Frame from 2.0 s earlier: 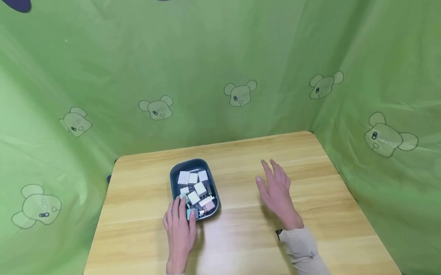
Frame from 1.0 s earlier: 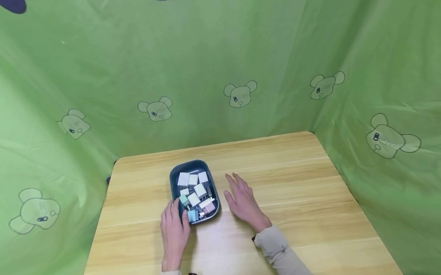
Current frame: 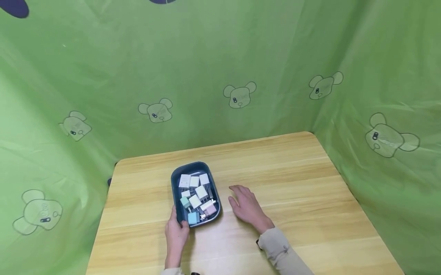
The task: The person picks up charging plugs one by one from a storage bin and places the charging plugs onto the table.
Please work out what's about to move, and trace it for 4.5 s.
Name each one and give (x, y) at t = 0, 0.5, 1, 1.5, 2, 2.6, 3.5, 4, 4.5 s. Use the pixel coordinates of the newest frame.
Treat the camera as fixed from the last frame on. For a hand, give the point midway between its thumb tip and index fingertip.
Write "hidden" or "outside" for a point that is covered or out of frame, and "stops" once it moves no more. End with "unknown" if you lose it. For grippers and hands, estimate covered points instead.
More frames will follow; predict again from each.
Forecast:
dark blue storage bin: (196, 194) (201, 199) (209, 204) (220, 206) (233, 206) (246, 200) (259, 187) (264, 178) (266, 174)
left hand: (190, 212) (195, 218) (202, 222) (211, 222) (223, 219) (236, 210) (251, 197) (258, 188) (261, 185)
right hand: (240, 190) (247, 191) (242, 184) (250, 177) (259, 176) (272, 172) (282, 164) (286, 154) (286, 151)

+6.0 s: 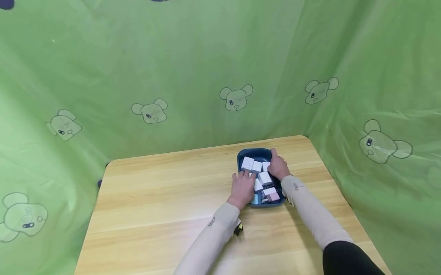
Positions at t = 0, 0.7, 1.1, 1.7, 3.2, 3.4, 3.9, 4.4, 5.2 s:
left hand: (262, 179) (267, 185) (266, 185) (266, 186) (264, 189) (264, 188) (269, 185) (272, 192) (265, 193)

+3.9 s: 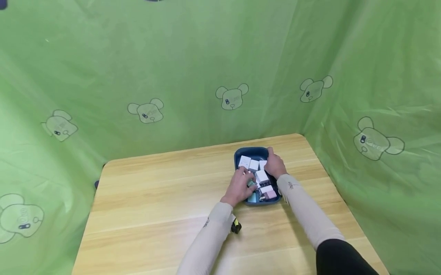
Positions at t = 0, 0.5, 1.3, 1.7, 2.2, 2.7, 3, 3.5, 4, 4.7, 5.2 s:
mint green charging plug: (252, 184) hidden hidden (252, 178) (227, 166) (197, 164) (187, 165) (173, 166) (167, 172) stops
left hand: (266, 183) (269, 191) (261, 191) (258, 185) (236, 171) (208, 167) (199, 164) (185, 165) (178, 172) (177, 174) (179, 165)

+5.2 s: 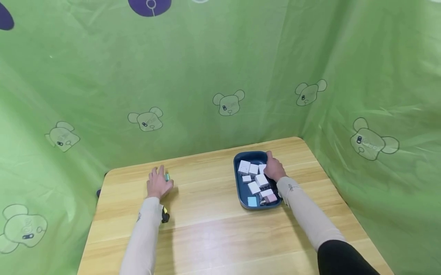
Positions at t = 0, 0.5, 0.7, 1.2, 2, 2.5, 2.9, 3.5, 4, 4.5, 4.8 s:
left hand: (179, 171) (204, 157) (222, 158) (253, 162) (272, 173) (274, 178) (276, 183) (278, 186) (275, 186) (271, 187) (270, 186)

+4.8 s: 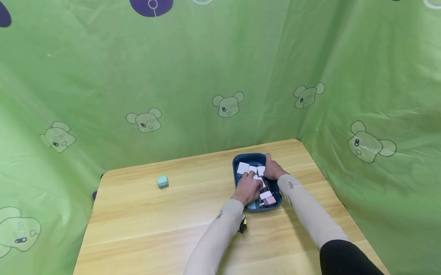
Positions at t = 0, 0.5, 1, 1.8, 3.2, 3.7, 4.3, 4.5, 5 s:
white charging plug: (257, 178) (253, 174) (251, 175) (246, 176) (194, 172) (185, 175) (183, 179) stops
left hand: (268, 188) (266, 185) (263, 184) (252, 179) (204, 171) (196, 174) (193, 179) stops

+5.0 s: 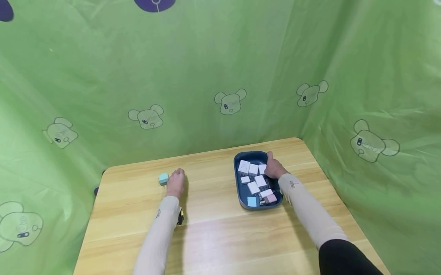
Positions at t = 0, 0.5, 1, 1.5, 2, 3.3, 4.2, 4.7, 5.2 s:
left hand: (192, 177) (192, 176) (210, 161) (233, 160) (250, 164) (258, 179) (258, 183) (260, 181) (260, 178)

